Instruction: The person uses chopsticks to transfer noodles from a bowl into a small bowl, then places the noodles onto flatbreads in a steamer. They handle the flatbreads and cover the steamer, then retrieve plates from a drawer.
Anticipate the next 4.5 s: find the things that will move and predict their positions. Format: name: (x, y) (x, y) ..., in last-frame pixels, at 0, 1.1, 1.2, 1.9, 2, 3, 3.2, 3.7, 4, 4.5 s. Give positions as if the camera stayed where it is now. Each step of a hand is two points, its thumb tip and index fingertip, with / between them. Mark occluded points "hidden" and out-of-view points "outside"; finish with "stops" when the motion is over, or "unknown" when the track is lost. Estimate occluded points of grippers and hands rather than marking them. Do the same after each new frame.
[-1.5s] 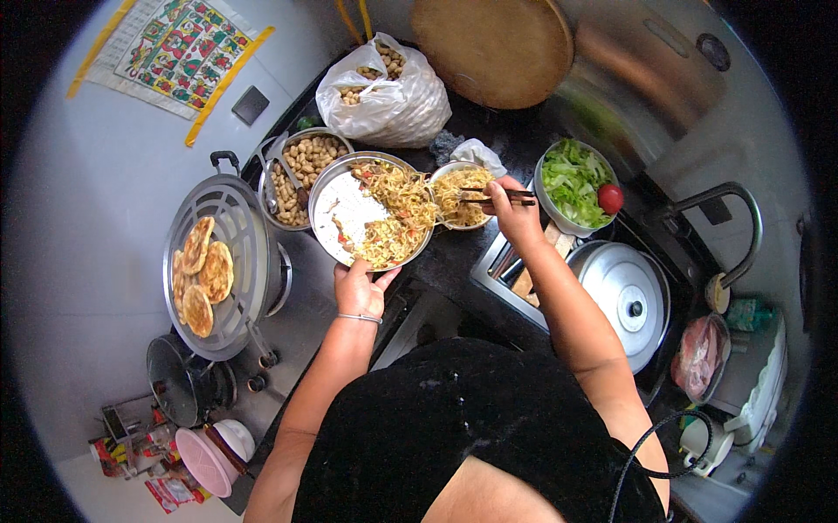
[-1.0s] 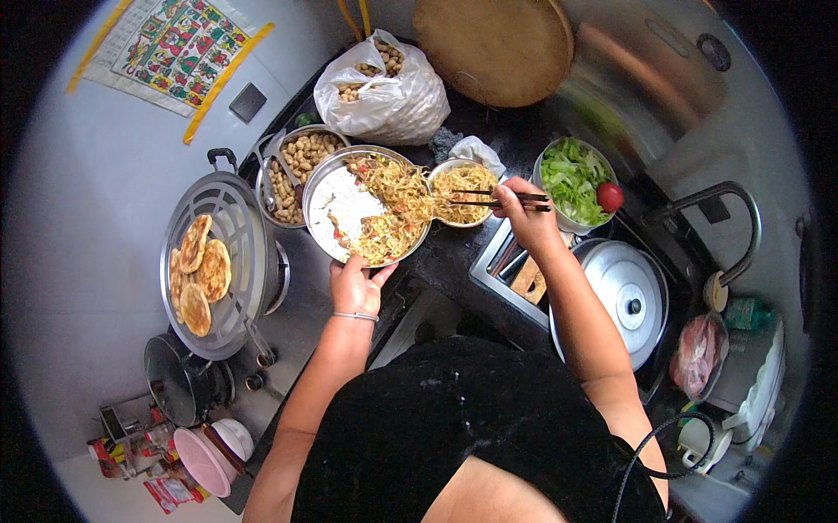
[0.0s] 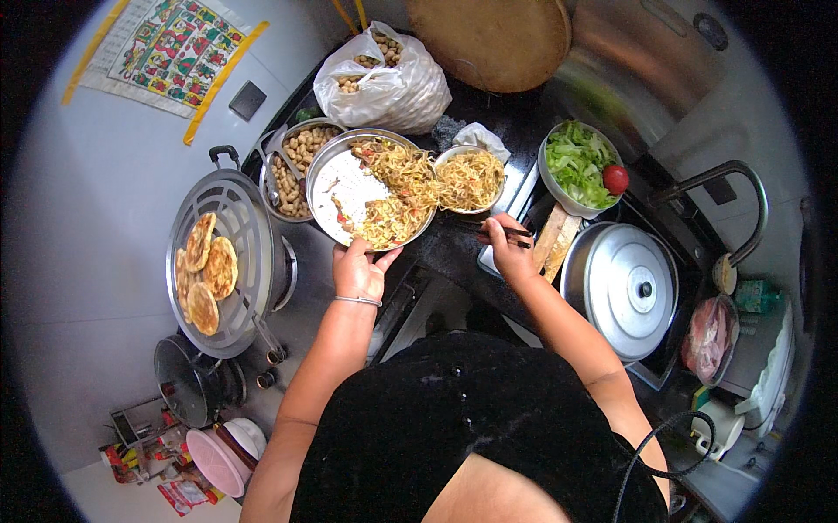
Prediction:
round perforated steel steamer tray: (371, 191) (372, 189) (374, 190) (373, 188) (374, 187) (414, 180) (408, 181) (390, 177) stops
pair of dark chopsticks: (498, 231) (496, 237) (496, 239) (507, 238) (517, 229) (517, 180) stops
noodles with vegetables: (402, 190) (405, 190) (406, 190) (405, 189) (407, 188) (445, 180) (442, 180) (432, 176) stops
left hand: (370, 239)/(360, 218) (369, 240)/(359, 216) (370, 240)/(360, 216) (368, 235)/(358, 213) (370, 234)/(360, 212) (399, 228)/(390, 211) (396, 228)/(387, 210) (384, 226)/(371, 205) stops
right hand: (488, 222)/(484, 228) (492, 222)/(486, 231) (489, 223)/(482, 234) (520, 227)/(509, 233) (536, 220)/(523, 224) (531, 164)/(520, 172) (543, 162)/(530, 171) (542, 165)/(532, 173) (522, 169)/(516, 177) (537, 165)/(527, 174)

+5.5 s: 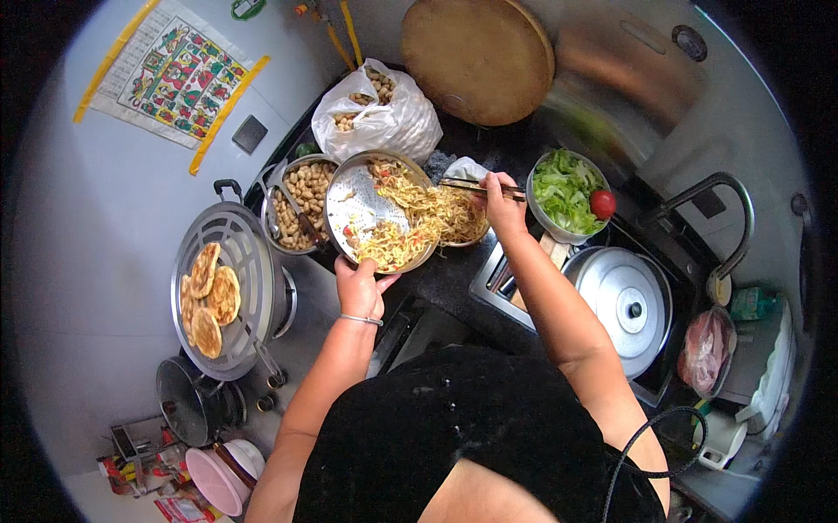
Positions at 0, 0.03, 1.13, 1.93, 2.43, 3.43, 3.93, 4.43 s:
round perforated steel steamer tray: (382, 212) (382, 212) (398, 205) (378, 213) (368, 213) (361, 209) (365, 209) (368, 210)
pair of dark chopsticks: (483, 188) (483, 187) (491, 221) (510, 211) (514, 212) (507, 221) (475, 249) (508, 235)
left hand: (376, 259)/(363, 239) (376, 259)/(363, 240) (385, 254)/(372, 234) (375, 260)/(363, 240) (367, 260)/(355, 241) stops
right hand: (489, 176)/(483, 184) (490, 175)/(484, 183) (494, 214)/(487, 220) (516, 197)/(507, 205) (522, 201)/(516, 205) (508, 215)/(502, 217) (465, 248)/(470, 246) (511, 226)/(509, 232)

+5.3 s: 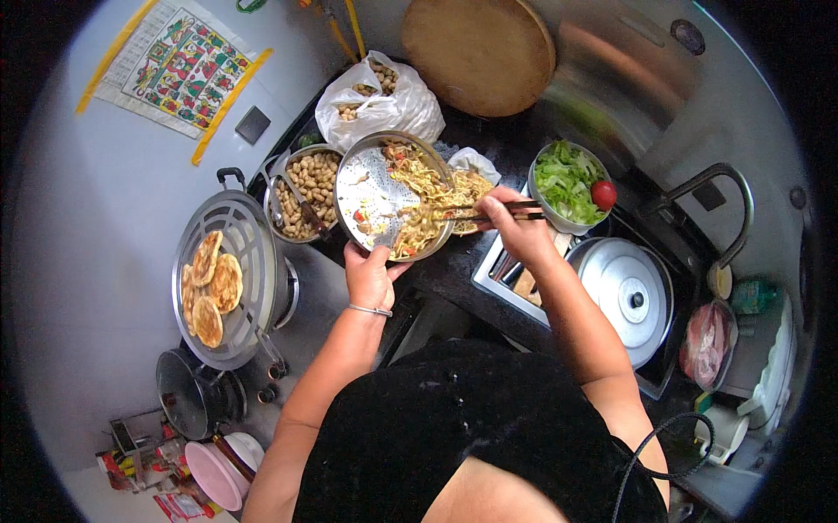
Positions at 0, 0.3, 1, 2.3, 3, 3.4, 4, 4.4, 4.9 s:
round perforated steel steamer tray: (394, 196) (405, 196) (411, 201) (395, 188) (379, 182) (390, 180) (383, 184) (374, 181) (369, 184)
pair of dark chopsticks: (490, 212) (460, 208) (476, 174) (498, 200) (507, 200) (482, 205) (498, 199) (501, 198) (497, 186)
left hand: (389, 245)/(375, 226) (395, 248)/(382, 227) (399, 254)/(384, 233) (388, 232)/(372, 218) (376, 230)/(358, 216) (384, 233)/(366, 212) (381, 232)/(364, 218) (373, 229)/(355, 215) (369, 232)/(350, 218)
right hand: (481, 201)/(473, 209) (465, 196)/(455, 202) (483, 167)/(475, 171) (497, 187)/(492, 196) (509, 187)/(503, 194) (493, 190)/(482, 193) (498, 187)/(492, 195) (501, 184)/(497, 193) (501, 172)/(496, 182)

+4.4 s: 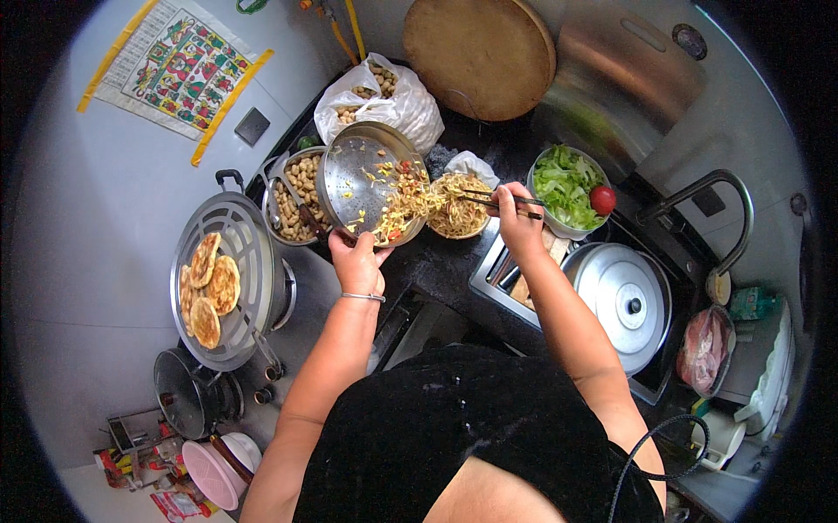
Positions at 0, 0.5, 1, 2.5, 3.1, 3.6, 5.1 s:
round perforated steel steamer tray: (373, 184) (368, 188) (373, 185) (398, 174) (405, 171) (405, 166) (406, 160)
pair of dark chopsticks: (500, 203) (496, 191) (495, 195) (475, 222) (482, 203) (493, 206) (484, 194)
noodles with vegetables: (427, 199) (426, 202) (433, 204) (451, 203) (453, 196) stops
left hand: (371, 232)/(353, 218) (367, 236)/(349, 221) (371, 236)/(354, 219) (395, 229)/(377, 210) (394, 222)/(378, 204) (388, 213)/(375, 196) (392, 213)/(372, 193)
right hand: (501, 189)/(496, 198) (501, 177)/(495, 187) (506, 183)/(498, 190) (494, 212)/(481, 213) (497, 194)/(487, 199) (500, 199)/(494, 203) (495, 185)/(486, 189)

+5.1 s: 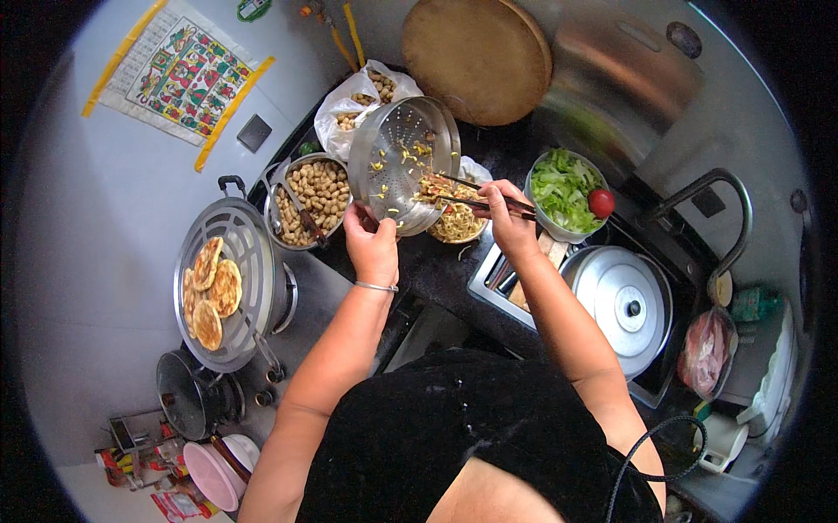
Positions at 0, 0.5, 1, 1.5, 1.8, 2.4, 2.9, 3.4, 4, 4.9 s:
round perforated steel steamer tray: (403, 166) (390, 166) (378, 164) (408, 166) (408, 164) (401, 163) (411, 164) (412, 163) (395, 162) (406, 155)
pair of dark chopsticks: (481, 199) (497, 207) (499, 204) (483, 172) (461, 185) (500, 166) (504, 171) (494, 196) (509, 209) (511, 199)
left hand: (390, 219)/(371, 199) (381, 213)/(362, 198) (373, 214)/(352, 199) (393, 220)/(372, 199) (392, 221)/(373, 199) (390, 221)/(369, 200) (393, 220)/(374, 198) (396, 216)/(378, 199) (381, 211)/(362, 194) (389, 200)/(370, 188)
right hand: (491, 189)/(482, 193) (505, 195)/(497, 201) (510, 191)/(501, 197) (507, 158)/(491, 165) (489, 170)/(474, 178) (520, 153)/(506, 160) (527, 158)/(511, 167) (506, 186)/(496, 192) (521, 193)/(510, 201) (534, 185)/(521, 193)

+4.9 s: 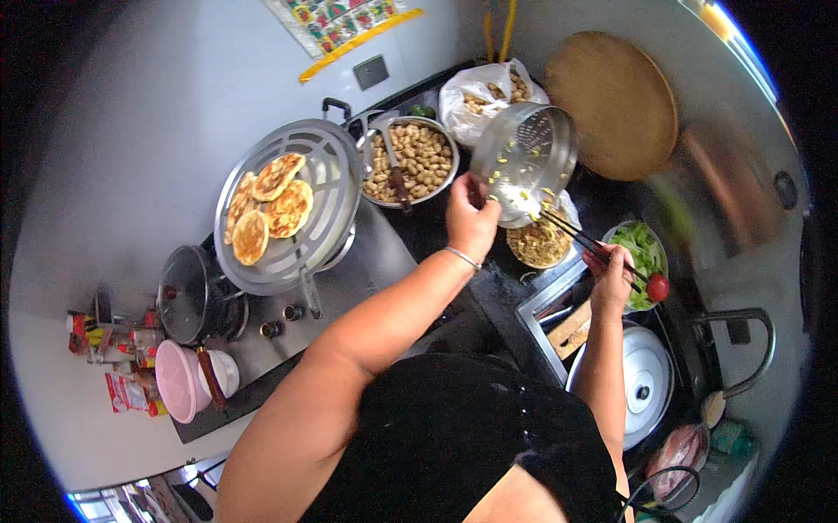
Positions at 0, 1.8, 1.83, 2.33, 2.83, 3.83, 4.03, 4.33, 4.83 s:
round perforated steel steamer tray: (525, 165) (513, 166) (513, 166) (507, 170) (496, 167) (425, 292) (431, 274) (425, 259) (425, 255)
pair of dark chopsticks: (593, 248) (585, 254) (586, 253) (590, 254) (592, 254) (553, 276) (554, 279) (566, 289) (585, 315)
left hand: (491, 198)/(477, 178) (483, 208)/(468, 180) (483, 208)/(468, 181) (479, 211)/(465, 186) (469, 209)/(454, 185) (393, 325)/(401, 315) (400, 303)/(404, 298) (399, 299)/(392, 293) (484, 229)/(482, 225)
right hand: (618, 246)/(604, 247) (605, 252)/(592, 250) (606, 251)/(592, 250) (610, 256)/(598, 254) (614, 257)/(602, 255) (571, 268)/(558, 271) (572, 271)/(559, 273) (593, 288)/(580, 289) (617, 319)/(603, 320)

